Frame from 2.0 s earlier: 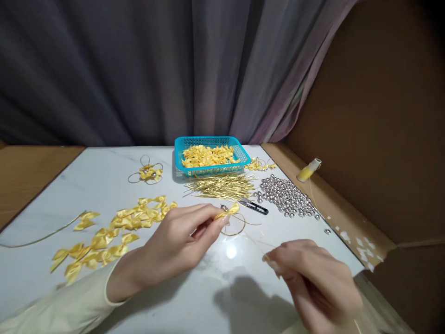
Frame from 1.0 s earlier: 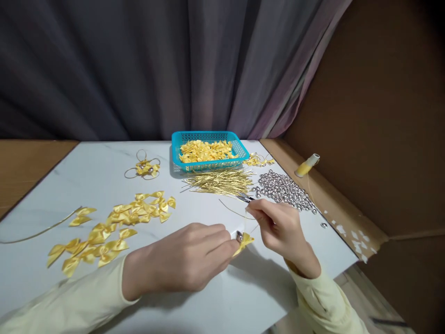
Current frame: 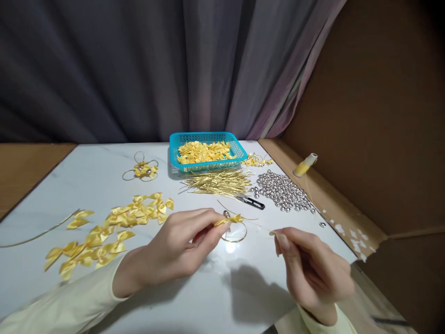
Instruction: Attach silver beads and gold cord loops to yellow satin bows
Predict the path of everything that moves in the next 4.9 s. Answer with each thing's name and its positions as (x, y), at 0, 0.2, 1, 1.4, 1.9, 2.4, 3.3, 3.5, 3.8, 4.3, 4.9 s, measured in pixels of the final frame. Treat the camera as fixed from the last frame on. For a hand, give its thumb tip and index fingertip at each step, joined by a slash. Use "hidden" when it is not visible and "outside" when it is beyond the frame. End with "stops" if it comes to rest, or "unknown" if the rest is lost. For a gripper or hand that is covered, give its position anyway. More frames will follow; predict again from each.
yellow satin bow with silver bead and gold loop: (230, 220) (228, 215) (227, 210) (228, 209) (231, 214) (230, 215) (233, 217) (232, 215) (227, 208) stops
sewing needle with pale yellow thread: (271, 233) (266, 244) (227, 250) (224, 247) (223, 250) (233, 246) hidden hidden hidden hidden hidden
left hand: (222, 230)/(223, 234) (222, 225)/(221, 232) (224, 214)/(227, 228) (224, 216)/(228, 230) (227, 217)/(224, 236) (224, 224)/(228, 231) (227, 227)/(229, 236) (226, 223)/(229, 233) (223, 216)/(226, 228) stops
right hand: (285, 242)/(278, 241) (283, 254)/(272, 255) (233, 257)/(232, 270) (227, 259)/(226, 267) (226, 254)/(227, 257) (241, 259)/(239, 252) (227, 248)/(222, 236) (222, 249)/(225, 242) (238, 226)/(229, 233) (227, 234)/(217, 246) (234, 238)/(229, 238)

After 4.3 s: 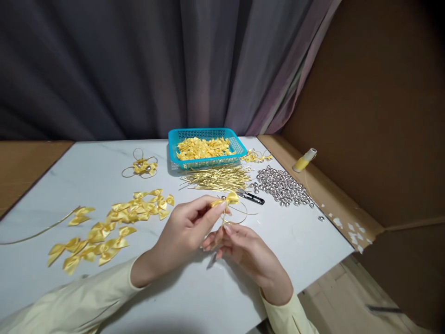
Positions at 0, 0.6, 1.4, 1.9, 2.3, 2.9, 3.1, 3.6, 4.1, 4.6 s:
yellow satin bow with silver bead and gold loop: (226, 201) (226, 201) (222, 195) (222, 195) (215, 189) (220, 194) (219, 193) (222, 196) (216, 190) (218, 197)
sewing needle with pale yellow thread: hidden hidden (227, 262) (223, 233) (217, 253) (219, 250) (227, 243) stops
left hand: (224, 208)/(224, 220) (224, 208)/(226, 219) (220, 202)/(221, 213) (220, 202)/(221, 215) (212, 195)/(214, 208) (218, 197)/(221, 209) (216, 196)/(221, 208) (220, 202)/(221, 215) (210, 195)/(216, 206) (214, 206)/(217, 210)
right hand: (226, 227)/(216, 239) (233, 231)/(228, 232) (234, 280)/(226, 285) (225, 256)/(215, 241) (228, 288)/(214, 269) (231, 278)/(214, 266) (242, 273)/(232, 257) (247, 235)/(237, 217) (258, 224)/(246, 224) (233, 247)/(227, 255)

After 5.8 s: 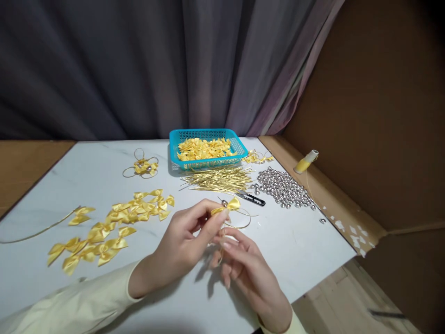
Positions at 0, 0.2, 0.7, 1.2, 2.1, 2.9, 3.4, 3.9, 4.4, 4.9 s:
yellow satin bow with silver bead and gold loop: (227, 208) (230, 210) (234, 217) (229, 223) (232, 223) (230, 219) (232, 238) (228, 226) (228, 223) (226, 220)
left hand: (222, 216)/(226, 223) (222, 220)/(225, 228) (227, 225)/(228, 233) (223, 229)/(221, 238) (232, 229)/(220, 233) (229, 216)/(226, 227) (228, 234)/(215, 239) (230, 228)/(222, 239) (220, 233)/(218, 245) (220, 227)/(221, 234)
right hand: (226, 239)/(220, 237) (266, 219)/(263, 210) (257, 219)/(238, 212) (242, 219)/(235, 223) (239, 216)/(244, 228) (242, 211)/(236, 219) (248, 235)/(248, 244) (246, 216)/(244, 224) (234, 231)/(235, 222) (232, 220)/(233, 224)

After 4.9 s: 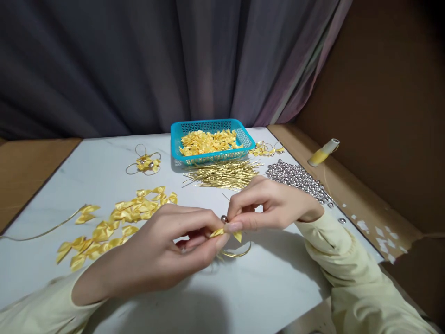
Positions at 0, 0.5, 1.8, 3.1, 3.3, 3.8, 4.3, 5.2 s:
yellow satin bow with silver bead and gold loop: (227, 231) (226, 229) (230, 233) (237, 260) (238, 267) (239, 274) (243, 279) (241, 257)
sewing needle with pale yellow thread: hidden hidden (234, 213) (263, 153) (257, 152) (254, 153) (268, 143) (285, 134)
left hand: (219, 239)/(221, 247) (224, 242)/(221, 244) (231, 240)/(214, 255) (243, 268)/(216, 279) (245, 275)/(217, 286) (240, 282)/(214, 294) (245, 290)/(221, 301) (242, 279)/(236, 278)
right hand: (233, 234)/(235, 236) (232, 230)/(234, 231) (241, 205)/(256, 217) (260, 142)/(272, 152) (255, 143)/(266, 155) (252, 146)/(262, 157) (270, 132)/(278, 145) (293, 118)/(300, 134)

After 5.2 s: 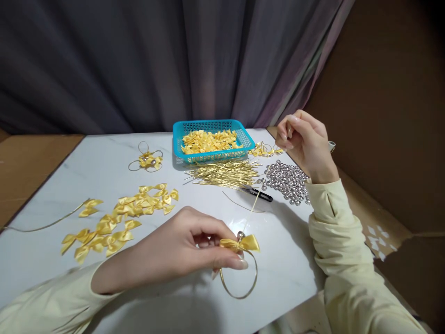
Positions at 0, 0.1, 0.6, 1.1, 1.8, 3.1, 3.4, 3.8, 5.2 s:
yellow satin bow with silver bead and gold loop: (240, 245) (241, 241) (234, 228) (235, 238) (239, 240) (234, 225) (233, 225) (231, 224) (225, 227)
black thread snips: (259, 193) (259, 193) (259, 193) (259, 193) (259, 193) (258, 191) (283, 202) (324, 214) (256, 226)
sewing needle with pale yellow thread: (282, 135) (282, 134) (279, 130) (282, 128) (268, 138) hidden hidden hidden hidden
left hand: (241, 263)/(235, 264) (239, 260)/(236, 259) (236, 232)/(226, 246) (235, 239)/(227, 230) (234, 233)/(252, 237) (228, 224)/(248, 207) (230, 221)/(247, 204) (228, 221)/(242, 200) (225, 225)/(244, 202)
right hand: (289, 119)/(296, 135) (289, 119)/(295, 135) (288, 118)/(290, 133) (294, 112)/(292, 127) (270, 128)/(270, 141) (267, 197)/(262, 195) (303, 209)/(279, 193) (328, 211)/(314, 218) (250, 237)/(249, 236)

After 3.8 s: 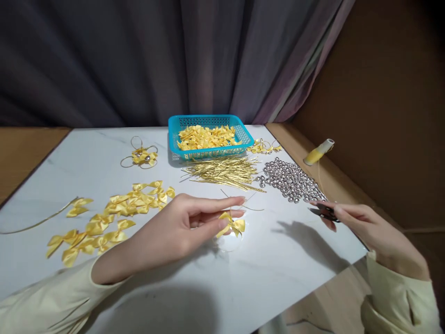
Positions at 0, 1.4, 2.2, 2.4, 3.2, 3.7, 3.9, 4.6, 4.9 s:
yellow satin bow with silver bead and gold loop: (232, 225) (225, 229) (225, 233) (225, 232) (227, 230) (227, 231) (223, 217) (206, 187) (196, 196)
black thread snips: (325, 212) (258, 228) (253, 227) (253, 228) (258, 229) (253, 224) (262, 217) (271, 186) (264, 201)
left hand: (229, 222)/(243, 199) (226, 226)/(245, 201) (227, 228)/(249, 198) (226, 230)/(250, 199) (226, 227)/(245, 195) (230, 229)/(245, 184) (229, 216)/(239, 178) (205, 169)/(215, 165) (202, 171)/(215, 165)
right hand: (328, 209)/(314, 216) (252, 239)/(250, 237) (248, 238)/(247, 235) (248, 238)/(250, 238) (255, 237)/(253, 233) (252, 229)/(251, 226) (264, 217)/(258, 214) (260, 193)/(267, 197) (257, 206)/(261, 206)

